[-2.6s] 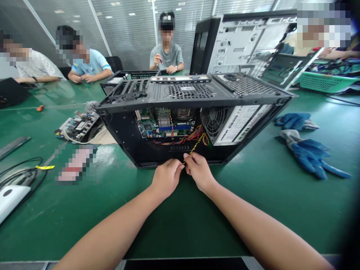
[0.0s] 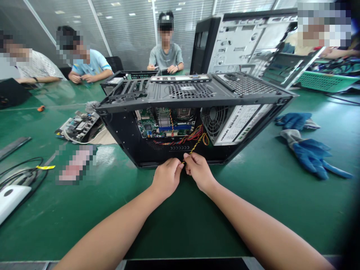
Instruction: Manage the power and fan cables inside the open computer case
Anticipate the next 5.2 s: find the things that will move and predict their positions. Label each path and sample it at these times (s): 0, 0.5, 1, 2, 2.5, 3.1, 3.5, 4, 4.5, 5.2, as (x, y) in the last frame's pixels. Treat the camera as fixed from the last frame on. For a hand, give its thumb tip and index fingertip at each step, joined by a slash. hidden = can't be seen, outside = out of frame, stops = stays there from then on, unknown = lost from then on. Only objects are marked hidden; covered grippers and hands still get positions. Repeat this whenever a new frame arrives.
left hand: (181, 165)/(180, 171) (180, 165)/(181, 170) (180, 165)/(180, 170) (180, 164)/(180, 167) (175, 163)/(181, 161) (180, 163)/(182, 163) (181, 162)/(180, 166) (180, 161)/(180, 166) (181, 162)/(179, 165) (180, 162)/(179, 163)

